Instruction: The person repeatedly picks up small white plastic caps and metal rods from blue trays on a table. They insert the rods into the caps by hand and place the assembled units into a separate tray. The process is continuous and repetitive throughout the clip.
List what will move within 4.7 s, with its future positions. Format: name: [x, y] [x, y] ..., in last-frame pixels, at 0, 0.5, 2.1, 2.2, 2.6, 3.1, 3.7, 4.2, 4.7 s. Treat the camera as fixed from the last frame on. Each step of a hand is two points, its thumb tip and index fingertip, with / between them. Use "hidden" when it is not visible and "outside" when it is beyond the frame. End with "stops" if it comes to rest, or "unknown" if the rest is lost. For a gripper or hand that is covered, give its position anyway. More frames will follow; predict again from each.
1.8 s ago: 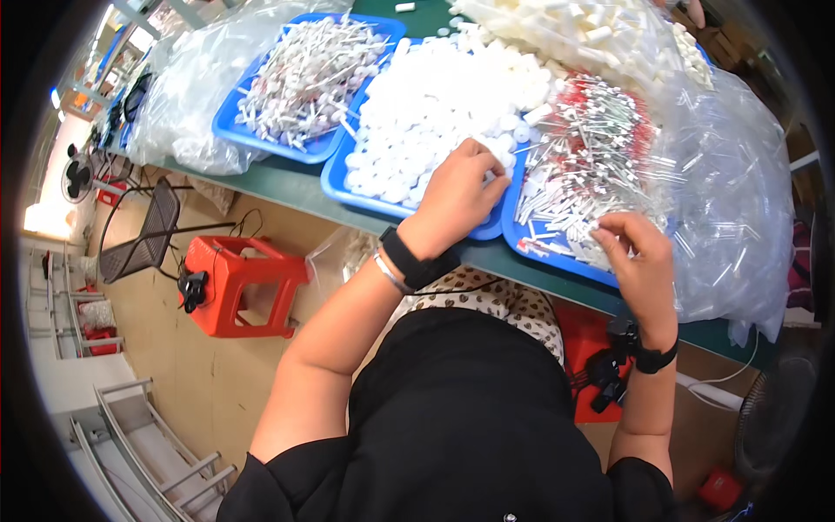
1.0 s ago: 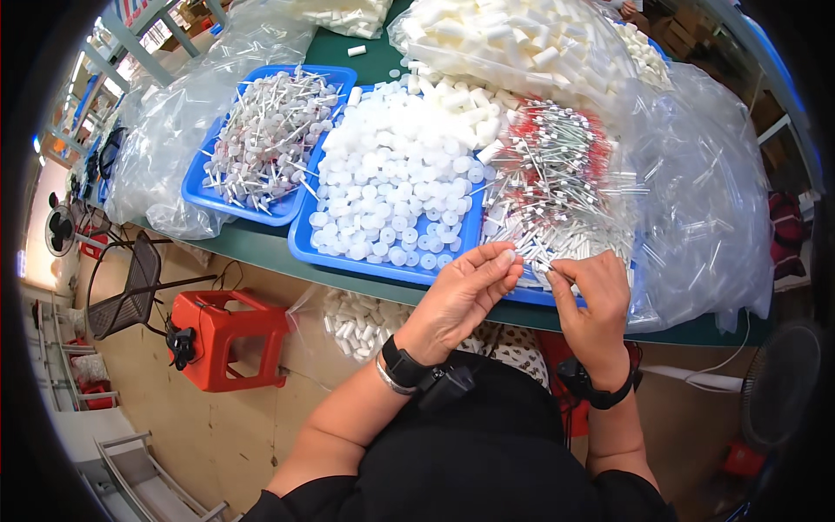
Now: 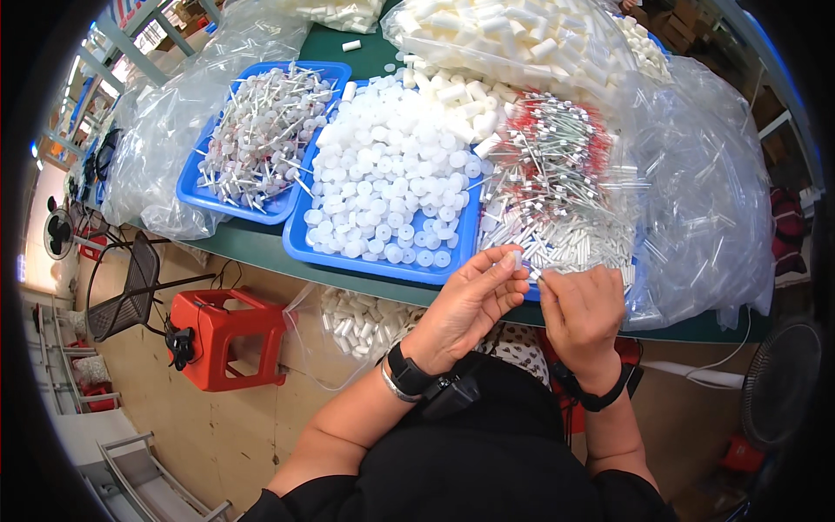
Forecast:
small white plastic cap: [515, 260] [530, 271] [457, 217] [452, 225] [454, 225] [488, 232] [494, 238] [515, 248] hidden
red-tipped metal rod: [536, 275] [537, 278] [474, 229] [471, 235] [473, 237] [504, 243] [512, 249] [525, 254] hidden
left hand: [506, 257]/[518, 250] [520, 273]/[534, 267] [441, 212]/[459, 225] [438, 216]/[454, 231] [438, 218]/[457, 219] [479, 232]/[489, 226] [489, 239]/[498, 230] [497, 247]/[507, 233] [351, 160]/[362, 144]

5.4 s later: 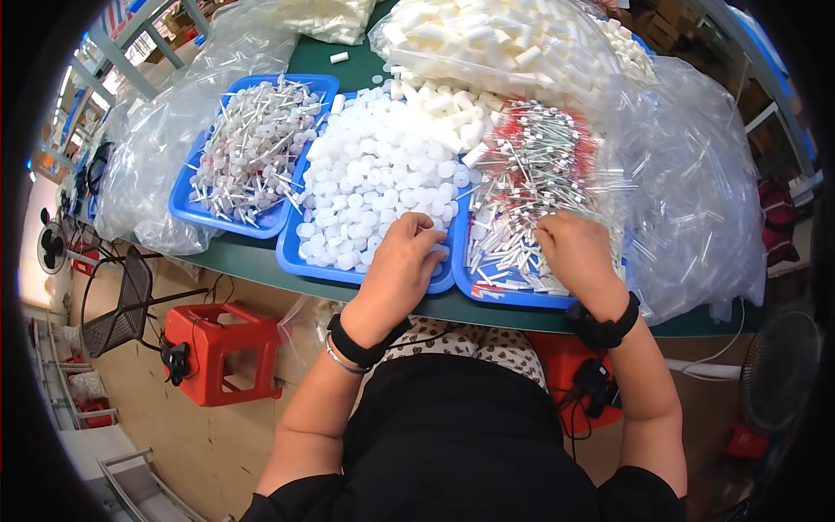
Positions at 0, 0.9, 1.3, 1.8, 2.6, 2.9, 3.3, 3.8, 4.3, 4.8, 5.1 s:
left hand: [439, 256]/[442, 241] [457, 245]/[479, 246] [463, 247]/[485, 240] [471, 250]/[480, 242] [472, 251]/[487, 247] [472, 250]/[487, 246] [471, 250]/[487, 246] [469, 247]/[484, 243] [476, 252]/[490, 244] stops
right hand: [544, 233]/[550, 238] [541, 265]/[540, 267] [540, 268]/[543, 267] [546, 268]/[548, 264] [548, 261]/[552, 258] [540, 267]/[544, 261] [541, 267]/[546, 263] [535, 278]/[540, 274] [536, 275]/[540, 271] stops

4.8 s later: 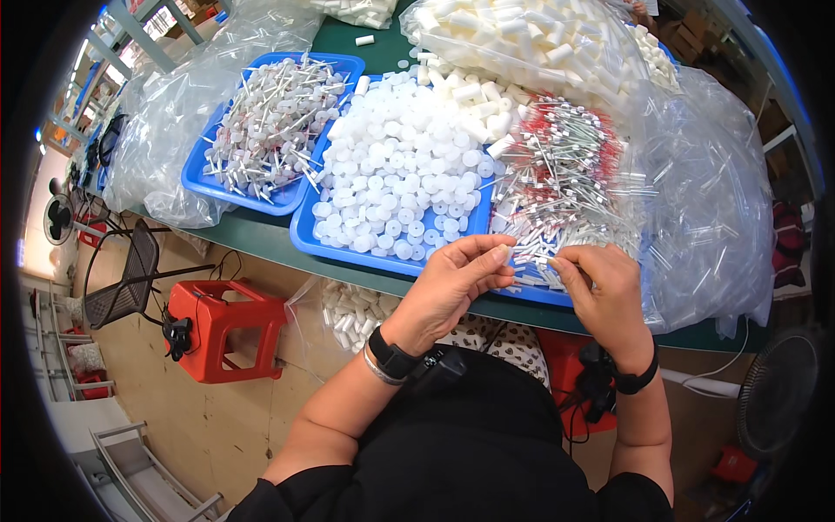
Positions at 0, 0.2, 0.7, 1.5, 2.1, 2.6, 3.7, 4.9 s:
small white plastic cap: [509, 253] [506, 252] [522, 261] [480, 236] [482, 235] [510, 248] hidden hidden
red-tipped metal rod: [548, 261] [547, 267] [535, 265] [497, 249] [501, 243] [521, 254] hidden hidden
left hand: [499, 250]/[511, 243] [496, 246]/[510, 241] [509, 257]/[522, 249] [467, 230]/[482, 232] [469, 231]/[485, 226] [494, 244]/[506, 229] [448, 242]/[454, 224] [482, 242]/[488, 228]
right hand: [556, 267]/[564, 265] [556, 270]/[561, 264] [547, 276]/[548, 266] [559, 260]/[554, 254] [548, 264]/[548, 257] [541, 260]/[539, 258] [577, 233]/[567, 222] [541, 255]/[541, 251]

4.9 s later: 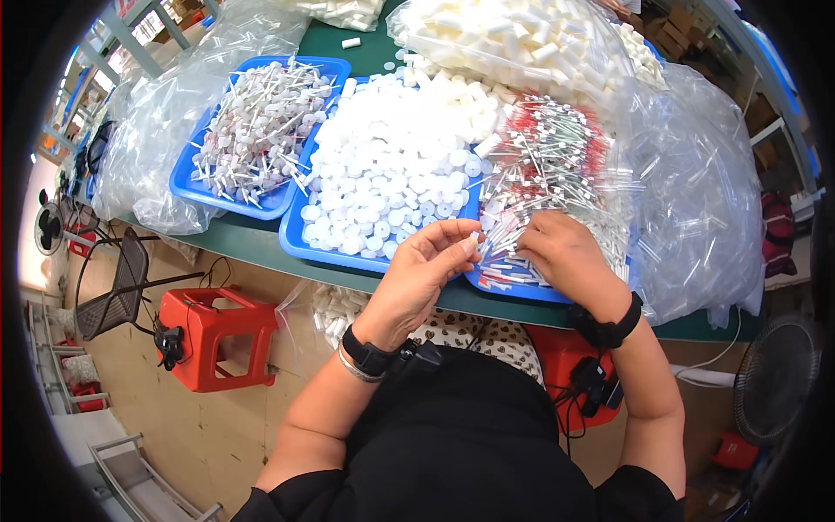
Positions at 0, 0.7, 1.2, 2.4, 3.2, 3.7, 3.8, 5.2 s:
small white plastic cap: [474, 239] [486, 232] [486, 235] [478, 232] [492, 238] [514, 257] [503, 246] hidden
red-tipped metal rod: hidden [525, 240] [525, 240] [494, 242] [510, 245] [522, 261] [512, 253] hidden
thin white sleeve tube: hidden hidden hidden hidden [540, 253] [530, 265] [522, 261] hidden
left hand: [472, 241]/[476, 227] [472, 228]/[486, 221] [476, 231]/[488, 223] [467, 230]/[480, 222] [484, 237]/[496, 227] [506, 263]/[517, 245] [484, 246]/[495, 229] [476, 241]/[483, 245]
right hand: [530, 252]/[530, 248] [537, 241]/[538, 235] [541, 246]/[542, 240] [565, 261]/[565, 261] [551, 262]/[553, 253] [535, 256]/[529, 275] [533, 255]/[525, 261] [543, 272]/[545, 264]

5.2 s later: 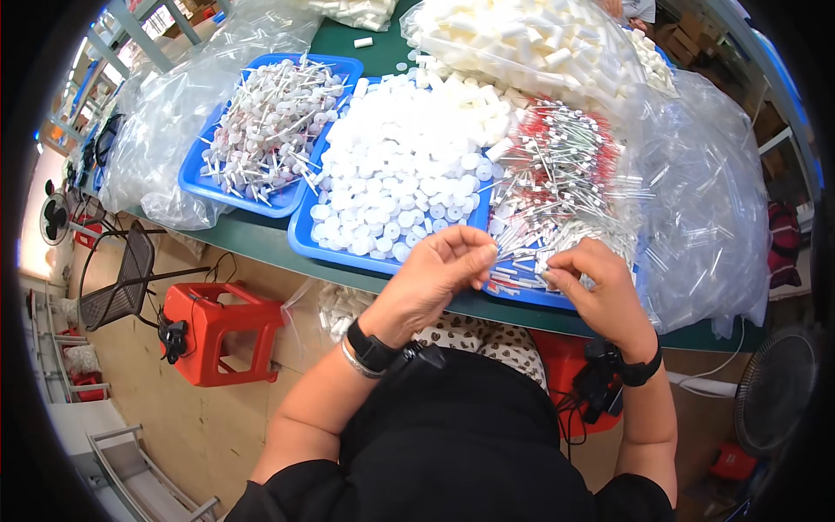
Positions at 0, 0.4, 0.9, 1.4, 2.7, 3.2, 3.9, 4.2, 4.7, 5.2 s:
small white plastic cap: [494, 248] [501, 263] [504, 266] [504, 264] [510, 262] [505, 262] [506, 264] [509, 268] [527, 277] [499, 251]
red-tipped metal rod: [544, 271] [535, 280] [532, 289] [537, 277] [537, 281] [534, 286] [538, 284] [537, 286] [532, 282] [513, 267]
left hand: [486, 244]/[493, 249] [488, 251]/[512, 252] [495, 258]/[513, 254] [494, 257]/[508, 251] [502, 261]/[513, 252] [494, 248]/[515, 257] [486, 247]/[513, 264] [500, 260]/[513, 262] [515, 273]/[533, 273] [486, 247]/[502, 246]
right hand: [551, 277]/[553, 270] [549, 284]/[553, 284] [543, 295]/[548, 291] [546, 284]/[555, 282] [544, 290]/[552, 294] [540, 297]/[549, 295] [541, 295]/[549, 297] [544, 295]/[553, 297] [533, 287]/[538, 289] [579, 266]/[580, 263]

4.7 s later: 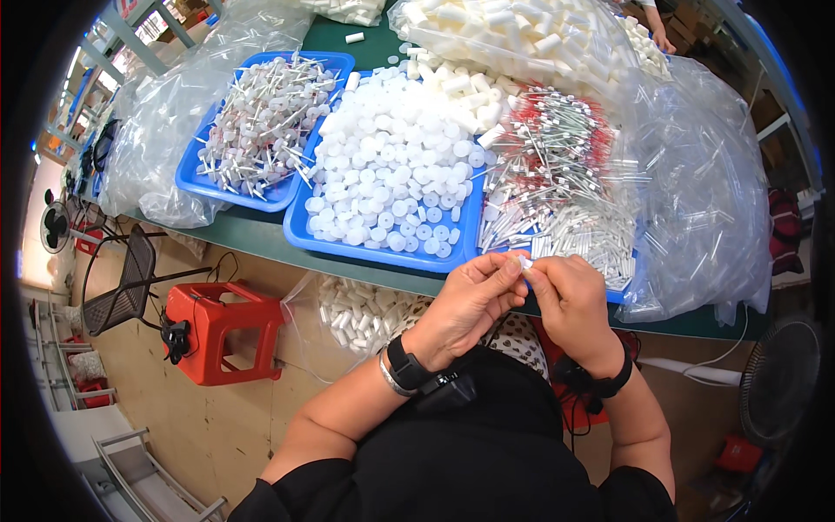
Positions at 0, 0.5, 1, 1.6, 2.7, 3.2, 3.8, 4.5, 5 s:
small white plastic cap: [523, 262] [493, 237] [502, 237] [508, 242] hidden hidden hidden hidden hidden
red-tipped metal rod: [528, 268] [508, 252] [518, 248] [522, 253] hidden hidden hidden hidden hidden
red-tipped metal rod: hidden hidden hidden hidden hidden hidden [543, 240] [534, 268] [542, 265]
left hand: [511, 259]/[529, 258] [480, 233]/[497, 232] [491, 233]/[506, 230] [496, 240]/[508, 233] [410, 206]/[412, 186] [434, 243]/[440, 230] [441, 224]/[448, 210] [480, 239]/[501, 238] [488, 243]/[506, 241]
right hand: [530, 272]/[535, 275] [577, 252]/[578, 248] [555, 265]/[560, 259] [548, 269]/[553, 259] [561, 225]/[553, 216] [539, 247]/[538, 247] [550, 245]/[558, 242] [546, 277]/[547, 271] [550, 271]/[552, 267]

